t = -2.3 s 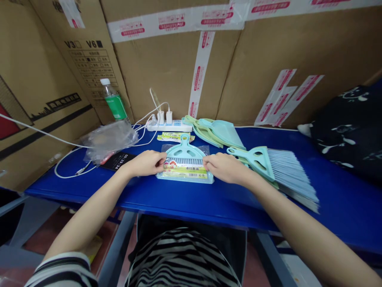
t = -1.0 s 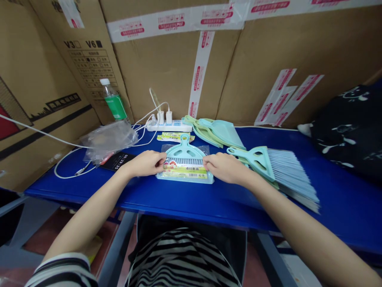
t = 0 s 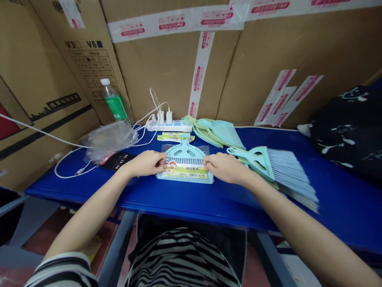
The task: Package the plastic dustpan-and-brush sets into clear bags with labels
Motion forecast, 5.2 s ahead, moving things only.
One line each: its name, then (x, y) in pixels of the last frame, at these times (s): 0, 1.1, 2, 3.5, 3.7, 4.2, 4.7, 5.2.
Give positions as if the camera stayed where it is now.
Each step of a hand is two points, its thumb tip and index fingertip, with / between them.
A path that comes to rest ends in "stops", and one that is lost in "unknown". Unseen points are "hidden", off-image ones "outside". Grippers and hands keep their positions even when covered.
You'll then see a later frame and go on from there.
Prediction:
right hand: (208, 162)/(206, 171) (209, 162)/(206, 171) (209, 162)/(206, 171) (209, 162)/(206, 171) (209, 163)/(207, 171) (209, 162)/(206, 172) (210, 162)/(207, 171) (216, 150)/(213, 153)

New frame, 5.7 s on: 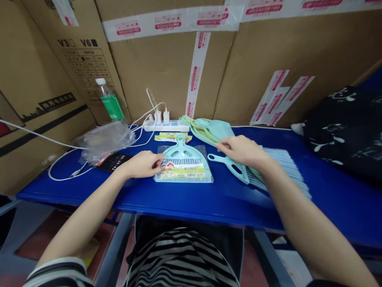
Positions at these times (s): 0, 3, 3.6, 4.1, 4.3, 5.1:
bagged blue dustpan-and-brush set with label: (182, 163) (252, 133) (257, 135) stops
light blue dustpan: (220, 130) (220, 130) (220, 130) (225, 131) (226, 132) (183, 159)
light blue hand brush: (272, 158) (272, 158) (274, 164) (277, 165) (280, 166) (255, 148)
left hand: (159, 167)/(155, 168) (171, 169)/(166, 175) (189, 161)/(189, 160) (217, 137)/(217, 140) (216, 136)/(216, 139) (173, 170)/(170, 175)
right hand: (216, 147)/(219, 156) (259, 134)/(255, 134) (240, 163)/(235, 151) (243, 161)/(237, 156) (243, 158)/(238, 158) (223, 151)/(213, 148)

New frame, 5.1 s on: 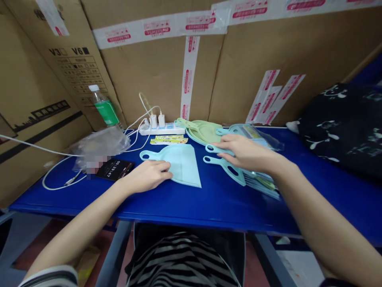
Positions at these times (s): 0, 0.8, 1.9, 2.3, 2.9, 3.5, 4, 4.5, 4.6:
light blue dustpan: (178, 163) (184, 184) (185, 182) (186, 182) (186, 182) (183, 182) stops
light blue hand brush: (245, 151) (192, 167) (187, 173) (186, 173) (186, 173) (182, 174) stops
left hand: (167, 174)/(165, 180) (151, 155)/(156, 158) (163, 160)/(163, 165) (163, 162)/(165, 164) (161, 163)/(164, 165) (157, 164)/(161, 167) (157, 164)/(156, 169) (161, 164)/(154, 172) (161, 164)/(153, 172)
right hand: (217, 154)/(208, 150) (162, 167)/(159, 159) (175, 184)/(166, 164) (176, 183)/(167, 166) (176, 182)/(166, 168) (176, 182)/(169, 165) (184, 161)/(177, 154) (188, 142)/(185, 147) (186, 141)/(184, 146)

